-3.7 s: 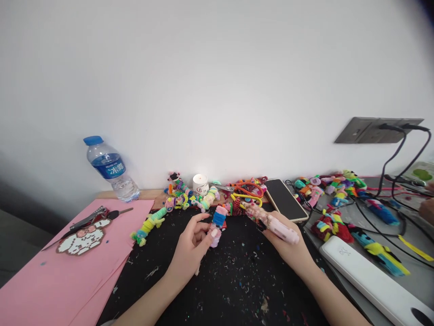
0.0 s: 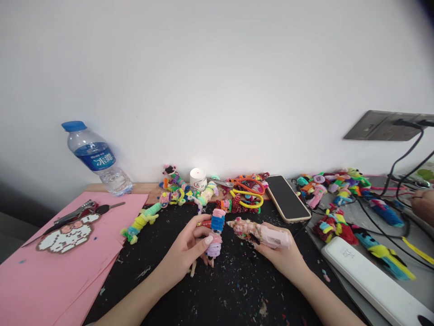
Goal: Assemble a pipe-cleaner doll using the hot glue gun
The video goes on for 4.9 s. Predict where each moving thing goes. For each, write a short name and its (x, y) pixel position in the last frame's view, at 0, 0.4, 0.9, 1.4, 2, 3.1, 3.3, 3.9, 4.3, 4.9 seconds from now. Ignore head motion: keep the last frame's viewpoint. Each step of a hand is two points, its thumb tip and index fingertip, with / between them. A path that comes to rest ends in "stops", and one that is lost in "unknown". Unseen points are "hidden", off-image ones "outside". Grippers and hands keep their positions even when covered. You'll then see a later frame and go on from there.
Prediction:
pale pink hot glue gun: (262, 234) (258, 244) (256, 245) (255, 243) (254, 244) (251, 246) (252, 246) (250, 246) stops
left hand: (213, 235)/(213, 219) (216, 239)/(212, 218) (217, 242)/(213, 220) (217, 242)/(213, 220) (216, 238)/(210, 218) (217, 241)/(209, 220) (217, 241)/(209, 220) (216, 243)/(210, 222) stops
right hand: (255, 245)/(265, 246) (253, 250)/(259, 253) (251, 250)/(261, 255) (249, 248)/(263, 254) (251, 249)/(255, 252) (248, 250)/(252, 253) (248, 248)/(253, 253) (247, 249)/(252, 253) (247, 249)/(251, 252) (249, 251)/(249, 250)

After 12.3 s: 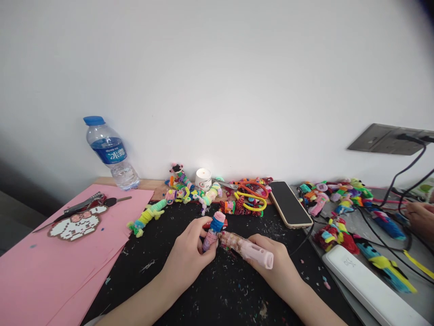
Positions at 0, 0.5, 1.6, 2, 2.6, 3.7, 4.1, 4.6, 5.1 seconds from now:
pink, blue and lilac pipe-cleaner doll: (214, 231) (215, 231) (215, 231) (215, 230) (215, 231) (194, 204) (191, 204) (197, 208) (209, 222)
pale pink hot glue gun: (246, 249) (247, 249) (246, 249) (246, 249) (245, 250) (248, 241) (261, 248) stops
small beige pipe-cleaner piece: hidden hidden hidden hidden hidden (195, 266) (195, 266) (200, 255) (215, 241)
left hand: (211, 242)/(214, 223) (214, 242)/(213, 222) (212, 242)/(215, 223) (212, 240)/(215, 222) (212, 242)/(215, 223) (197, 212)/(186, 196) (195, 213)/(184, 195) (199, 217)/(189, 199) (209, 232)/(200, 212)
right hand: (247, 253)/(246, 250) (246, 254)/(246, 251) (247, 254)/(246, 251) (246, 253)/(246, 250) (246, 254)/(245, 251) (269, 246)/(253, 222) (209, 284)/(204, 261) (209, 265)/(196, 256) (227, 250)/(218, 244)

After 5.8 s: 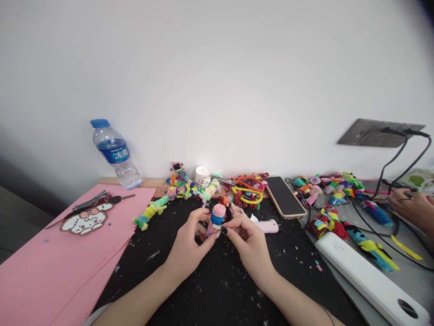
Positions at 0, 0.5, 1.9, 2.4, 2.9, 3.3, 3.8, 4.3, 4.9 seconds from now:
left hand: (215, 232)/(209, 213) (215, 232)/(209, 212) (217, 229)/(210, 211) (215, 236)/(212, 219) (215, 236)/(212, 219) (215, 236)/(214, 220) (213, 236)/(215, 222) (214, 234)/(215, 219) (216, 223)/(213, 205)
right hand: (227, 226)/(225, 230) (224, 227)/(225, 234) (232, 228)/(229, 220) (226, 233)/(225, 228) (226, 234)/(224, 228) (223, 234)/(223, 228) (224, 235)/(223, 231) (224, 234)/(222, 228) (233, 228)/(227, 222)

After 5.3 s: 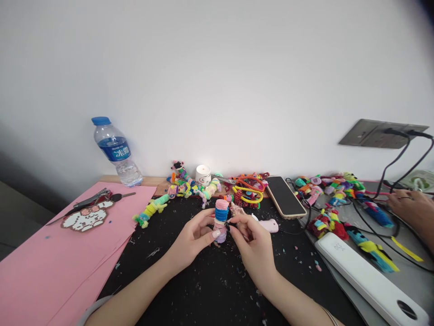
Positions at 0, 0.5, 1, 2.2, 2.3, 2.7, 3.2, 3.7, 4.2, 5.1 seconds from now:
pink, blue and lilac pipe-cleaner doll: (220, 221) (220, 222) (219, 221) (220, 224) (219, 223) (196, 197) (191, 196) (196, 197) (212, 212) (216, 216)
pale pink hot glue gun: (259, 224) (259, 224) (259, 224) (259, 224) (259, 224) (259, 224) (246, 224) (249, 225) (254, 232) (251, 233)
left hand: (220, 231)/(221, 211) (213, 221)/(218, 211) (213, 220)/(216, 210) (215, 224)/(218, 213) (215, 223)/(217, 212) (192, 201)/(191, 192) (188, 199)/(185, 188) (193, 201)/(191, 190) (214, 220)/(211, 213) (216, 224)/(214, 218)
right hand: (233, 226)/(231, 224) (233, 226)/(231, 224) (233, 226)/(231, 224) (229, 224)/(232, 225) (230, 224)/(232, 225) (248, 212)/(246, 217) (268, 225)/(253, 209) (261, 232)/(250, 216) (249, 240)/(247, 235) (247, 241)/(248, 239)

